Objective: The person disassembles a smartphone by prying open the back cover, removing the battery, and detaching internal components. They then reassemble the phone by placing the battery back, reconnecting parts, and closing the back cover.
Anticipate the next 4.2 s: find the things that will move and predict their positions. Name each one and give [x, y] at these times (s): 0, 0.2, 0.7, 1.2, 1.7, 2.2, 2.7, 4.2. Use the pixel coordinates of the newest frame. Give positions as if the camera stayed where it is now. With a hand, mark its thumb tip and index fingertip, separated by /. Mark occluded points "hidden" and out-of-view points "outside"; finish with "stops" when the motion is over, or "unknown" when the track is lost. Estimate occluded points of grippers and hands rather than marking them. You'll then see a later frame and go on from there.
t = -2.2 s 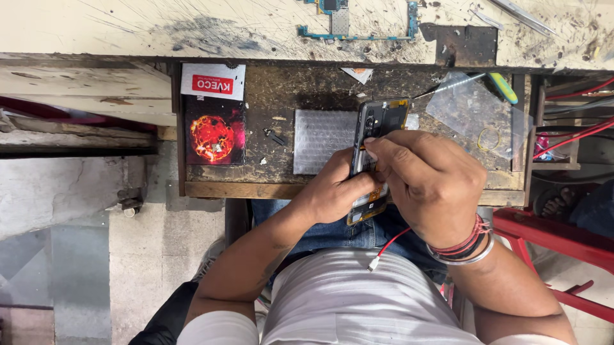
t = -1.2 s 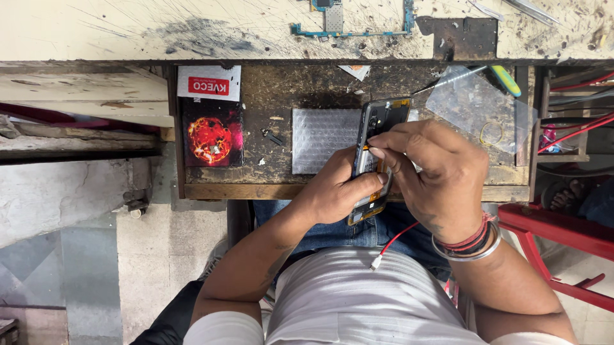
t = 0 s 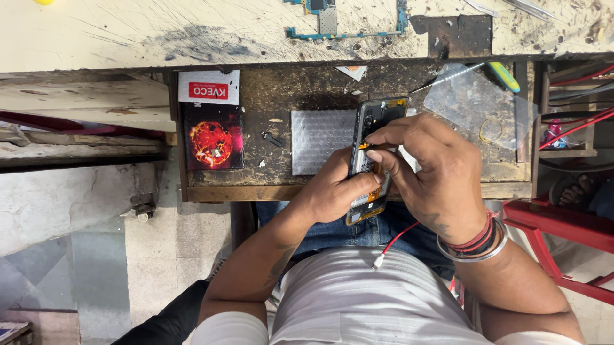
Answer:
left hand: [376, 179]/[383, 172] [382, 182]/[386, 173] [375, 181]/[380, 177] [377, 185]/[385, 180] [376, 188]/[386, 181] [373, 183]/[388, 173] [373, 191]/[391, 175] [369, 181]/[382, 170]
right hand: [373, 153]/[377, 138] [376, 155]/[388, 143] [369, 153]/[381, 142] [370, 163]/[379, 158] [371, 170]/[381, 154] [367, 187]/[366, 163] [355, 206]/[355, 167] [355, 196]/[365, 157]

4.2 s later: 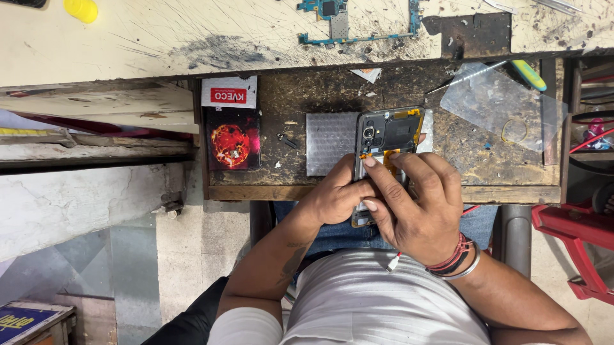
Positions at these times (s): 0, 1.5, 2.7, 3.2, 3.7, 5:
black smartphone with its back cover off: [386, 166] [383, 164] [370, 164] [372, 167] [375, 170] [408, 204]
left hand: [379, 183]/[392, 173] [375, 182]/[389, 166] [361, 168]/[404, 136] [356, 171]/[396, 150] [361, 175]/[401, 143] [379, 196]/[391, 197]
right hand: [362, 197]/[371, 160] [361, 194]/[371, 158] [509, 267]/[483, 229] unknown

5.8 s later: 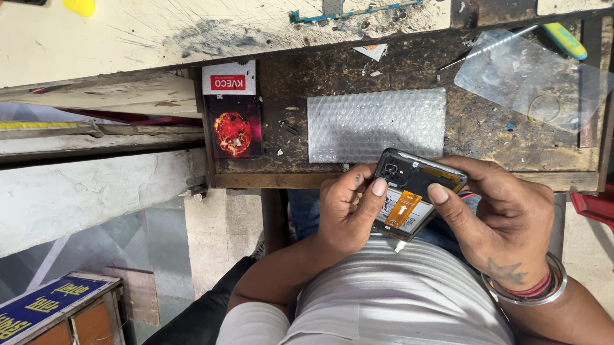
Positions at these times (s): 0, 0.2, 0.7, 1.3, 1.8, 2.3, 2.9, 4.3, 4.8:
right hand: [434, 188]/[445, 160] [435, 188]/[447, 160] [436, 190]/[446, 162] [436, 192]/[446, 166] [436, 192]/[446, 166] [436, 192]/[446, 167] [432, 194]/[443, 168] [432, 188]/[439, 164] [435, 168]/[437, 142]

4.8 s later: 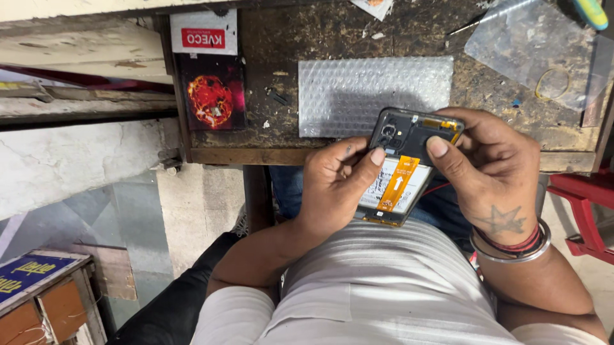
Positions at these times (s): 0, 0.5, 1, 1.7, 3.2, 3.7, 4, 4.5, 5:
black smartphone with its back cover off: [406, 166] [390, 143] [399, 116] [417, 136] [423, 86] [424, 87] [418, 87] [427, 85] [430, 86]
left hand: [381, 155]/[389, 154] [360, 137]/[370, 123] [360, 109]/[382, 92] [378, 121]/[419, 35] [409, 68]/[412, 39] [406, 66]/[409, 40] [407, 71]/[407, 41] [416, 67]/[414, 38] [420, 68]/[417, 40]
right hand: [434, 144]/[438, 116] [408, 181]/[407, 150] [428, 162]/[411, 142] [459, 130]/[418, 124] [455, 86]/[406, 83] [454, 87]/[408, 78] [443, 86]/[401, 71] [455, 90]/[454, 75] [457, 84]/[455, 71]

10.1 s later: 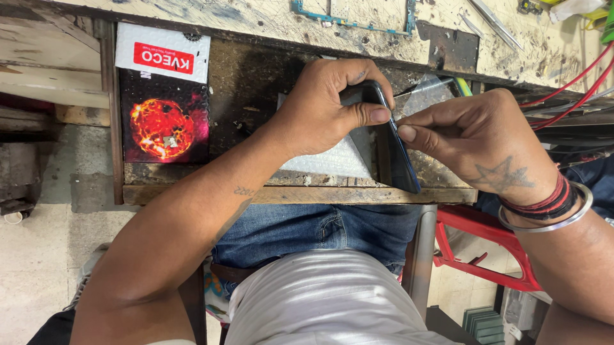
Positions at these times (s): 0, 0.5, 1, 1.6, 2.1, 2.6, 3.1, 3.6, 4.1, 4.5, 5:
black smartphone with its back cover off: [392, 138] [392, 137] [392, 137] [392, 137] [391, 137] [391, 138] [391, 137] [392, 136] [388, 140] [396, 140] [414, 165]
left hand: [392, 119]/[387, 101] [391, 119]/[386, 101] [392, 119]/[386, 101] [392, 119]/[386, 101] [391, 120]/[385, 101] [392, 119]/[385, 102] [392, 119]/[386, 101] [390, 119]/[385, 101] [391, 123]/[384, 107] [399, 119]/[396, 92] [389, 190]/[438, 115]
right hand: [407, 137]/[404, 129] [407, 136]/[405, 129] [408, 136]/[405, 129] [407, 137]/[405, 129] [407, 137]/[404, 129] [407, 137]/[404, 129] [406, 136]/[403, 129] [405, 135]/[401, 127] [410, 167]/[406, 143] [414, 179]/[421, 167] [472, 156]/[450, 171]

